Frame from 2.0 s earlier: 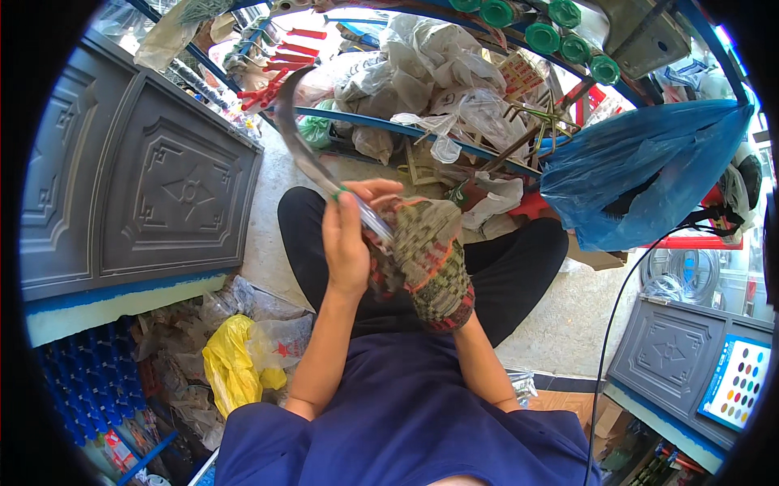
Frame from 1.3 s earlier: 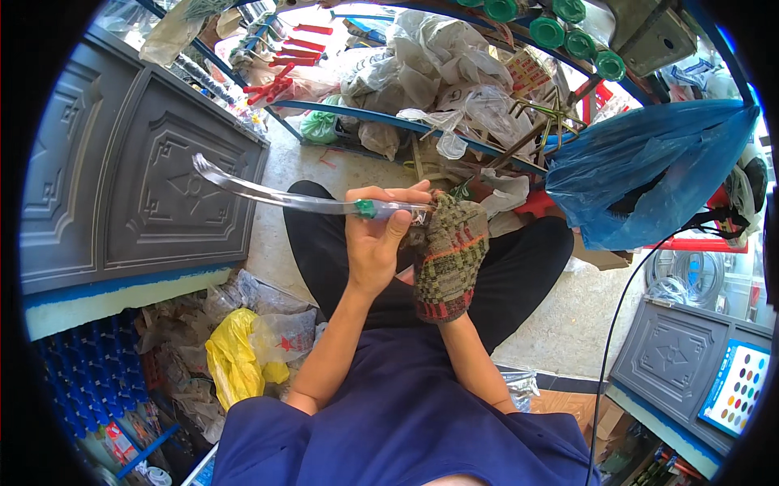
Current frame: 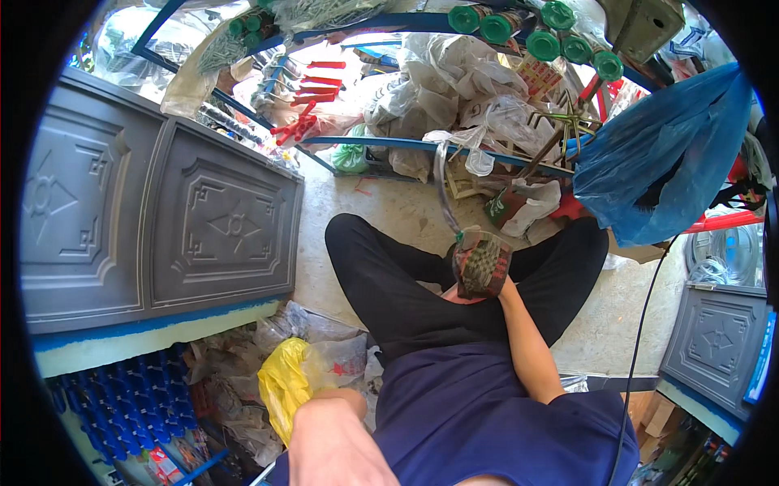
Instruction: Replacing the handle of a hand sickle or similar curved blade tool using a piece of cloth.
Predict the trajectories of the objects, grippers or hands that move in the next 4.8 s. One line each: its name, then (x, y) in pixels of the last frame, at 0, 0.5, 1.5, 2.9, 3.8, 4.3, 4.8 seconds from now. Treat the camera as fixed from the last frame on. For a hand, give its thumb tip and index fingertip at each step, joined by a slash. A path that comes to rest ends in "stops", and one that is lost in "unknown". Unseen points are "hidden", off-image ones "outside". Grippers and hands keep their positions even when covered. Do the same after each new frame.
sickle with green-capped handle: (455, 227) (464, 227) (457, 214) (414, 218) (374, 205) (330, 192) (378, 137)
patterned knit cloth: (480, 261) (480, 263) (474, 256) (453, 261) (457, 272) (450, 260) (453, 262)
left hand: outside outside outside (419, 240)/(416, 219) (391, 222)/(396, 199) (348, 245)/(319, 198) (321, 221)/(323, 152)
right hand: (465, 268)/(456, 256) (466, 262)/(455, 250) (456, 259)/(453, 239) (429, 269)/(427, 237) (436, 289)/(426, 260) (432, 266)/(427, 236) (435, 265)/(428, 243)

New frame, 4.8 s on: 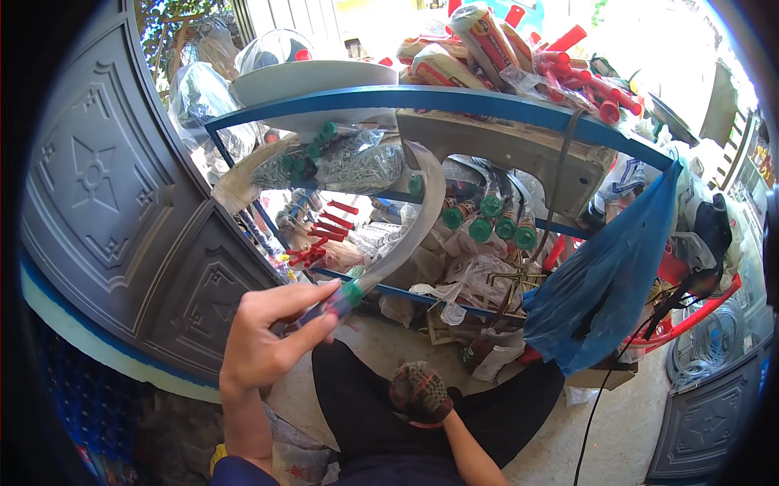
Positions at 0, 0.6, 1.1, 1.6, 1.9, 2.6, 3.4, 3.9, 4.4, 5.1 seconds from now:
sickle with green-capped handle: (363, 283) (451, 200) (470, 222) (484, 196) stops
sickle with orange sticker: hidden hidden hidden hidden (318, 140) (322, 161) (350, 348) (369, 356) (371, 368) (364, 373)
patterned knit cloth: (420, 392) (417, 390) (415, 390) (421, 389) (420, 383) (414, 388) (420, 376) (396, 396) (405, 400) (403, 408)
left hand: (322, 322)/(331, 286) (425, 238)/(433, 209) (445, 243)/(449, 227) (464, 182)/(444, 161) (332, 134)/(317, 124) (332, 177)/(319, 173) (353, 361)/(368, 360) (366, 386)/(365, 374) (351, 343)/(352, 338) (351, 340)/(352, 349)
right hand: (403, 393)/(399, 374) (399, 393)/(396, 376) (401, 388)/(396, 371) (404, 393)/(400, 374) (409, 389)/(403, 371) (406, 387)/(399, 369) (410, 381)/(403, 364) (375, 389)/(373, 371) (381, 395)/(378, 377) (380, 399)/(376, 385)

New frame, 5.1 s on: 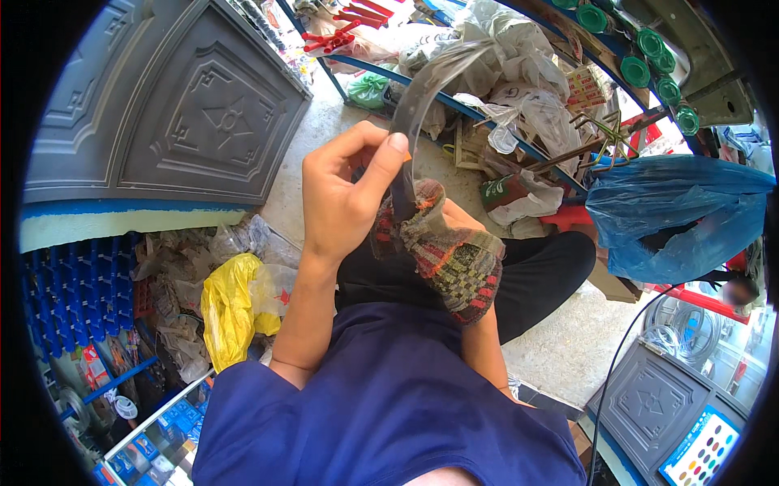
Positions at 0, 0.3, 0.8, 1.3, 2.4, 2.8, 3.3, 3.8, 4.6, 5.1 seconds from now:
sickle with orange sticker: (404, 194) (388, 183) (381, 180) (371, 169) (376, 169) (377, 136) (368, 127) (399, 130) (396, 135) (430, 146)
patterned knit cloth: (446, 255) (447, 244) (428, 245) (431, 245) (461, 242) (454, 253) (460, 242) (473, 236) (451, 258) (461, 241)
left hand: (403, 142)/(400, 156) (362, 92)/(370, 105) (371, 113)/(375, 136) (340, 121)/(353, 140) (420, 167)/(431, 169) (416, 143)/(421, 172) (419, 126)/(421, 149) (462, 136)/(457, 152) (424, 156)/(444, 170) (448, 172)/(453, 154)
right hand: (416, 236)/(414, 214) (447, 250)/(435, 229) (453, 240)/(430, 217) (419, 249)/(413, 219) (430, 230)/(435, 211) (429, 245)/(429, 220) (433, 222)/(464, 184) (470, 216)/(474, 197) (428, 237)/(428, 207) (459, 220)/(452, 194)

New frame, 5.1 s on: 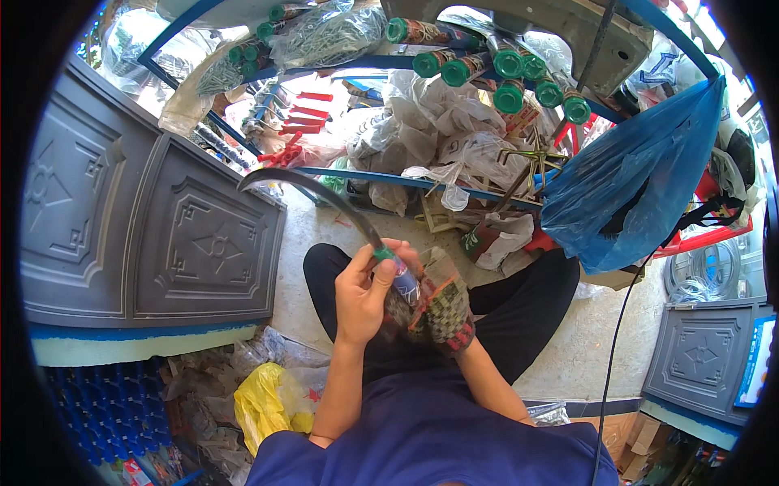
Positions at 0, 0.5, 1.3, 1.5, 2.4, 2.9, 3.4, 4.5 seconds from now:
sickle with orange sticker: (375, 241) (434, 211) (437, 224) (421, 246) (440, 248) (440, 283) (382, 290) (349, 289)
patterned knit cloth: (438, 304) (438, 302) (440, 294) (431, 287) (441, 277) (467, 264) (465, 262) (425, 268)
left hand: (391, 259)/(395, 240) (420, 235)/(421, 221) (422, 292)/(409, 259) (414, 299)/(400, 274) (425, 294)/(422, 288) (415, 318)/(409, 305) (271, 286)/(306, 278) (278, 269)/(295, 292)
right hand: (429, 288)/(418, 267) (412, 273)/(408, 252) (418, 263)/(416, 245) (412, 251)/(406, 245) (433, 245)/(425, 247) (459, 229)/(456, 231) (469, 223)/(469, 214) (402, 280)/(399, 253)

